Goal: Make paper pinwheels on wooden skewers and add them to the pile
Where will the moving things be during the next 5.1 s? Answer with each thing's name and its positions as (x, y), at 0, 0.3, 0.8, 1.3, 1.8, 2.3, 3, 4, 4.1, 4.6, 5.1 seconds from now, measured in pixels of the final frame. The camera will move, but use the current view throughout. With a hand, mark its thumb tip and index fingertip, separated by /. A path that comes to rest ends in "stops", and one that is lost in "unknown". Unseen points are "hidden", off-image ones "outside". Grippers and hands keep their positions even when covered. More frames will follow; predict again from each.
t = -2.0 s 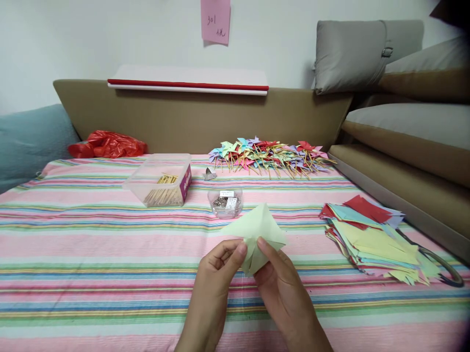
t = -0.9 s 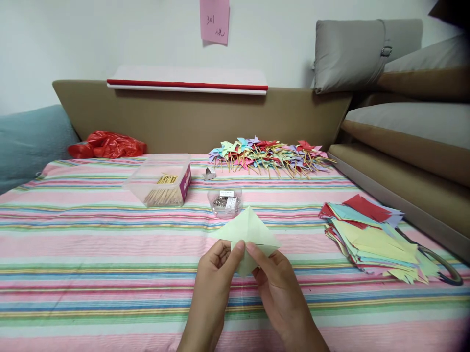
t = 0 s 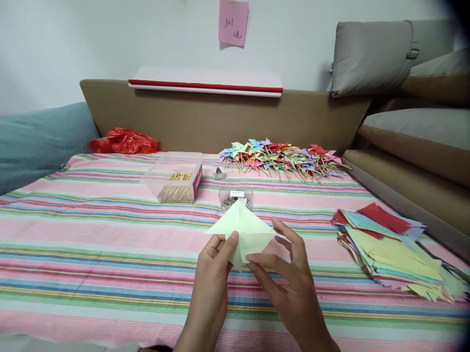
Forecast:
light green paper pinwheel: (241, 233) (248, 232) (255, 233) (258, 233) (264, 247) (261, 254) (269, 238) (246, 235) (245, 235) (249, 238) (258, 238)
left hand: (238, 232)/(240, 241) (247, 235)/(248, 245) (253, 239)/(253, 252) (258, 240)/(258, 252) (261, 247)/(256, 265) (257, 252)/(251, 270) (266, 249)/(266, 243) (242, 233)/(243, 247) (240, 232)/(241, 247) (250, 239)/(244, 255) (258, 244)/(251, 264)
right hand: (256, 262)/(248, 261) (257, 250)/(256, 254) (262, 245)/(262, 253) (262, 246)/(266, 257) (273, 245)/(260, 240) (262, 255)/(254, 255) (272, 241)/(265, 231) (275, 258)/(275, 235) (269, 261)/(261, 247) (266, 262)/(258, 262) (267, 251)/(264, 258)

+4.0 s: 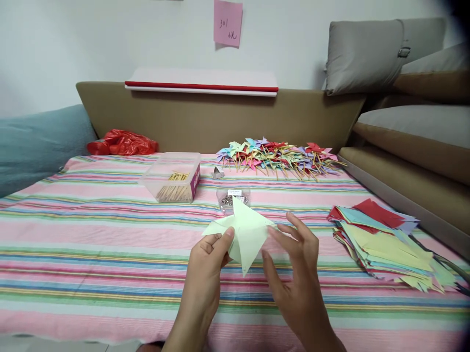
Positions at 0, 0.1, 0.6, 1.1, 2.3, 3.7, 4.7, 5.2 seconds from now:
light green paper pinwheel: (242, 232) (240, 232) (245, 235) (253, 234) (257, 235) (266, 236) (247, 235) (240, 235)
left hand: (237, 230)/(238, 243) (235, 229)/(237, 244) (245, 235)/(240, 252) (253, 240)/(247, 260) (256, 240)/(242, 263) (257, 242)/(257, 234) (245, 233)/(246, 238) (239, 230)/(240, 241)
right hand: (270, 253)/(269, 230) (264, 257)/(256, 243) (260, 257)/(253, 257) (262, 246)/(259, 254) (263, 245)/(267, 250) (272, 237)/(266, 226) (274, 244)/(278, 233) (258, 262)/(250, 263)

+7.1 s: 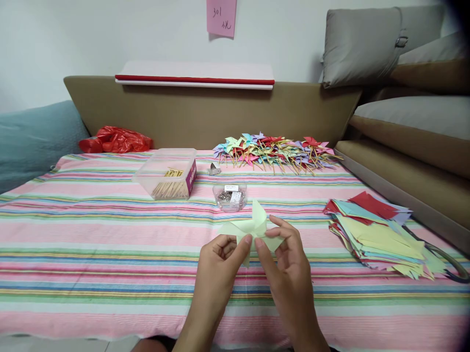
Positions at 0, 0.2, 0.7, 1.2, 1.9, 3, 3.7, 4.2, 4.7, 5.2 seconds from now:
light green paper pinwheel: (253, 231) (252, 231) (184, 179) (170, 185) (157, 190) (159, 192) (212, 194) (219, 195) stops
small metal thumbtack: hidden hidden hidden hidden hidden (227, 189) (255, 235) stops
left hand: (254, 236)/(246, 254) (252, 234)/(247, 251) (183, 183)/(185, 192) (172, 185)/(173, 194) (155, 191)/(161, 200) (157, 194)/(162, 203) (214, 197)/(210, 204) (221, 200)/(215, 209) (225, 202)/(220, 211) (221, 205)/(215, 211)
right hand: (261, 240)/(267, 236) (258, 237)/(260, 225) (256, 186)/(251, 192) (220, 194)/(223, 192) (217, 199)/(218, 194) (225, 189)/(228, 195) (263, 238)/(262, 240) (259, 233)/(254, 238) (256, 235)/(252, 240) (258, 237)/(253, 236)

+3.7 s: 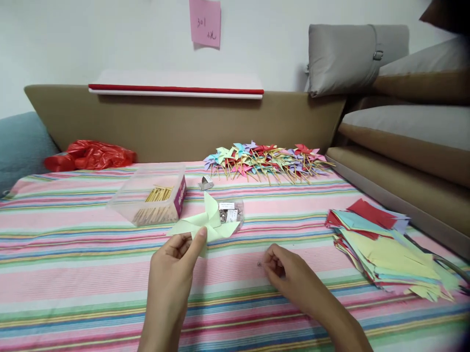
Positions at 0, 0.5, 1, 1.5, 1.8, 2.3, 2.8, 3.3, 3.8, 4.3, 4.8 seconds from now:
light green paper pinwheel: (208, 225) (216, 226) (221, 229) (217, 229) (217, 228) (221, 228) (229, 229) (230, 229) (256, 241) (267, 245) (265, 246)
small metal thumbtack: (260, 264) (259, 264) (259, 263) (258, 263) (259, 261) (261, 258) (265, 256) (269, 253) (275, 250) (268, 254) (269, 253)
left hand: (211, 231)/(205, 237) (219, 233)/(212, 243) (224, 236)/(218, 246) (220, 240)/(212, 247) (219, 238)/(213, 243) (222, 235)/(215, 250) (228, 234)/(223, 250) (228, 236)/(222, 252) (256, 246)/(245, 266) (266, 251)/(254, 273) (268, 252)/(262, 264)
right hand: (270, 268)/(269, 271) (263, 260)/(259, 268) (261, 263)/(256, 271) (263, 266)/(258, 266) (261, 262)/(258, 269) (275, 254)/(264, 240) (260, 281)/(255, 258) (276, 257)/(269, 254) (281, 253)/(277, 254) (274, 256)/(270, 259) (275, 257)/(271, 259)

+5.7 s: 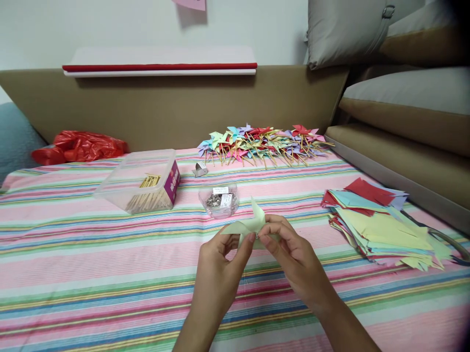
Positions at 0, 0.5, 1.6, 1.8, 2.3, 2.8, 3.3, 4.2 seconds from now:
light green paper pinwheel: (252, 228) (256, 227) (263, 229) (264, 232) (263, 233) (261, 235) (261, 241) (257, 253)
left hand: (256, 235)/(257, 234) (258, 238)/(262, 232) (261, 239)/(263, 236) (261, 239)/(262, 236) (258, 239)/(260, 240) (257, 238)/(260, 238) (249, 242)/(259, 241) (243, 250)/(258, 246)
right hand: (264, 235)/(259, 241) (266, 232)/(262, 238) (267, 234)/(259, 224) (267, 235)/(260, 228) (267, 236)/(265, 233) (266, 237)/(264, 238) (269, 240)/(265, 239) (274, 244)/(263, 247)

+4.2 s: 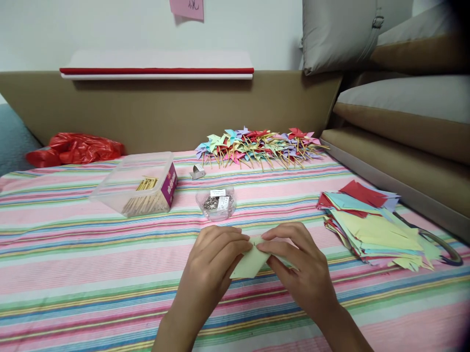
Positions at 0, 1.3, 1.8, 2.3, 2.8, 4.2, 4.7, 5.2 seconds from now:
light green paper pinwheel: (253, 256) (234, 263) (233, 251) (228, 246) (229, 240) (273, 234) (280, 253) (280, 264)
wooden skewer: hidden hidden hidden hidden hidden (221, 219) (250, 238) (265, 253)
left hand: (240, 253)/(255, 248) (222, 264)/(233, 262) (160, 223)/(163, 216) (144, 183)/(142, 180) (154, 188)/(151, 186) (222, 230)/(225, 224) (243, 248)/(247, 250) (252, 262)/(254, 265)
right hand: (270, 247)/(259, 250) (246, 260)/(239, 266) (249, 251)/(240, 255) (242, 246)/(231, 249) (247, 241)/(237, 240) (274, 232)/(256, 218) (279, 245)/(272, 250) (279, 245)/(278, 253)

